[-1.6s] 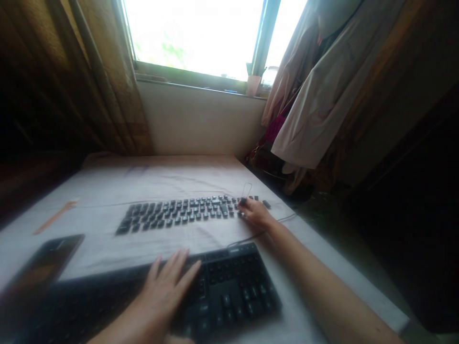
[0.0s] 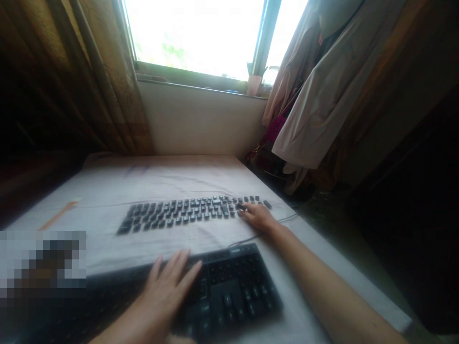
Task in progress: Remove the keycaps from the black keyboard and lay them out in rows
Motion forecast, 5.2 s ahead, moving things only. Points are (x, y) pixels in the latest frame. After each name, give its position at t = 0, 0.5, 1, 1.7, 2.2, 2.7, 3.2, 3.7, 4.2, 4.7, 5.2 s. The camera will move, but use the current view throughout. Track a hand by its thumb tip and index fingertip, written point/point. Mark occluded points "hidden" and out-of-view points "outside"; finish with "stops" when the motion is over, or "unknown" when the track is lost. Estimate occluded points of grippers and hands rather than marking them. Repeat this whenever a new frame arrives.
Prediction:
wire keycap puller with black handle: (243, 207) (240, 208) (277, 200) (225, 232) (195, 256) (165, 280) (55, 339) outside outside outside (68, 315)
wide black keycap: hidden hidden hidden hidden hidden hidden hidden outside outside outside (43, 334)
left hand: outside/(199, 264) outside/(199, 265) outside/(199, 264) (74, 308)/(94, 274) (20, 304)/(64, 279) outside/(60, 274) outside/(59, 274) outside/(57, 276) outside/(56, 277) outside/(56, 278) (15, 320)/(60, 291)
right hand: (239, 212)/(240, 210) (235, 211)/(237, 217) (274, 199)/(263, 201) (212, 244)/(222, 240) (182, 255)/(185, 258) (156, 276)/(171, 270) outside outside outside outside (49, 335)/(39, 331)

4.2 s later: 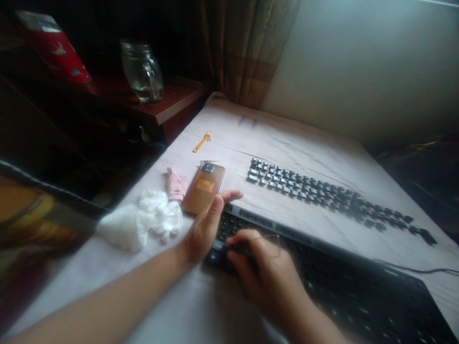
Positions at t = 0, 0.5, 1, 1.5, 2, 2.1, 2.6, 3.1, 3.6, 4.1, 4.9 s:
wire keycap puller with black handle: (242, 247) (248, 248) (273, 236) (295, 235) (277, 233) (271, 231) (270, 193) (262, 189) (329, 204) (388, 242) (286, 260)
wide black keycap: (219, 247) (219, 247) (244, 234) (257, 230) (252, 223) (247, 222) (253, 186) stops
left hand: (215, 195)/(239, 194) (219, 199)/(242, 196) (245, 218)/(254, 210) (251, 232)/(254, 226) (244, 224)/(247, 217) (244, 224)/(247, 217) (238, 211)/(239, 199) (236, 210)/(242, 202) (237, 224)/(245, 204) (243, 219)/(249, 205) (240, 208)/(250, 209)
right hand: (236, 248)/(230, 246) (238, 247)/(233, 243) (255, 239)/(252, 233) (276, 233)/(270, 230) (259, 230)/(258, 224) (255, 232)/(253, 221) (260, 193)/(258, 189) (256, 190)/(253, 186) (341, 187)/(309, 197) (359, 216)/(337, 228) (264, 262)/(261, 258)

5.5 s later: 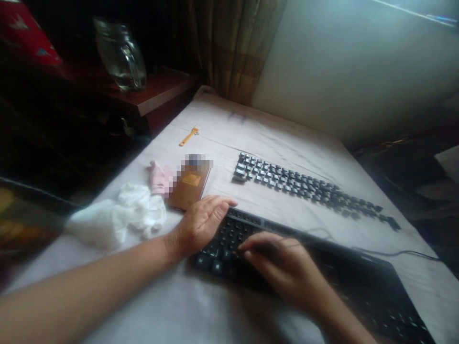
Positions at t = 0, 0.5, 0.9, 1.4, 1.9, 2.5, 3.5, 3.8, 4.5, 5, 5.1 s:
wire keycap puller with black handle: (267, 249) (249, 235) (245, 238) (247, 244) (249, 240) (279, 228) (269, 256) (267, 251) (263, 192) (252, 189) (252, 188)
small black keycap: hidden hidden hidden hidden hidden (253, 231) (244, 227) (245, 225) (259, 184) (250, 183) (250, 183)
left hand: (226, 204)/(237, 206) (227, 203)/(237, 206) (226, 205)/(237, 207) (229, 204)/(237, 207) (230, 209)/(239, 210) (243, 243)/(247, 230) (241, 234)/(249, 229) (236, 227)/(250, 221) (234, 227)/(248, 212) (234, 229)/(248, 217) (233, 229)/(248, 217)
right hand: (249, 250)/(241, 251) (236, 244)/(232, 247) (233, 244)/(232, 255) (236, 248)/(232, 256) (240, 244)/(238, 257) (261, 228)/(253, 233) (251, 236)/(244, 224) (251, 228)/(244, 222) (262, 189)/(259, 187) (252, 188)/(252, 187) (252, 188)/(251, 187)

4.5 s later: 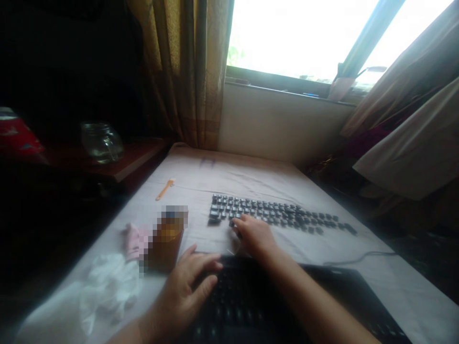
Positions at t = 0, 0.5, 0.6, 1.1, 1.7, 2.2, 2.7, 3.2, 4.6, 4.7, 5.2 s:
wire keycap puller with black handle: (237, 230) (228, 229) (228, 228) (245, 232) (258, 273) (237, 281) (231, 297) (257, 268) (274, 283) (281, 284) hidden
left hand: (211, 277)/(220, 258) (212, 279)/(221, 262) (211, 279)/(221, 262) (210, 278)/(222, 262) (205, 264)/(217, 256) (205, 264)/(218, 257) (206, 266)/(218, 257) (206, 266)/(218, 256) (219, 290)/(222, 280) (219, 289)/(222, 278) (215, 286)/(224, 275)
right hand: (236, 227)/(234, 226) (228, 228)/(228, 227) (228, 228)/(228, 227) (240, 226)/(237, 225) (244, 276)/(235, 278) (224, 294)/(220, 294) (220, 302)/(217, 310) (239, 273)/(235, 282) (281, 270)/(263, 263) (291, 274)/(270, 266) (283, 282)/(265, 274)

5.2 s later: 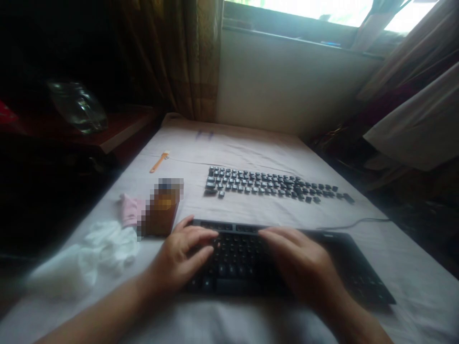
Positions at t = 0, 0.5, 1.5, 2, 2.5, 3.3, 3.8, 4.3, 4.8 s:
wire keycap puller with black handle: hidden hidden hidden (287, 238) (282, 253) (238, 242) (235, 262) (268, 228) (249, 253)
small black keycap: hidden (214, 238) (229, 196) stops
small black keycap: hidden hidden hidden hidden hidden hidden hidden (238, 247) (222, 253)
left hand: (208, 250)/(217, 240) (206, 248)/(215, 231) (202, 243)/(213, 237) (200, 234)/(210, 230) (204, 236)/(210, 229) (202, 238)/(211, 231) (203, 237)/(213, 232) (205, 239)/(214, 234) (219, 268)/(221, 249)
right hand: (274, 245)/(257, 238) (220, 239)/(219, 238) (235, 197)/(232, 195) (285, 230)/(270, 231) (297, 251)/(279, 247) (229, 249)/(226, 250) (227, 265)/(222, 268) (248, 237)/(253, 235) (238, 253)/(232, 251)

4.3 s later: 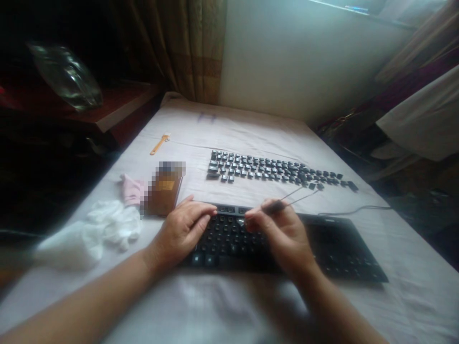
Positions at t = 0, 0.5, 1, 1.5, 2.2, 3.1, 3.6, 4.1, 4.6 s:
wire keycap puller with black handle: (273, 207) (253, 230) (253, 238) (250, 255) (266, 217) (249, 181) (306, 201) (264, 224) (252, 225)
small black keycap: (242, 224) (226, 230) (225, 233) (224, 234) (244, 198) (238, 177) (242, 179) stops
left hand: (207, 217)/(216, 213) (221, 244)/(223, 227) (218, 238)/(221, 234) (219, 239)/(218, 235) (212, 235)/(218, 217) (212, 236)/(221, 221) (206, 217)/(214, 211) stops
right hand: (251, 216)/(257, 214) (242, 230)/(236, 227) (239, 232)/(234, 229) (231, 240)/(228, 232) (248, 204)/(241, 197) (244, 182)/(239, 175) (324, 176)/(281, 194) (253, 234)/(251, 238) (244, 235)/(239, 235)

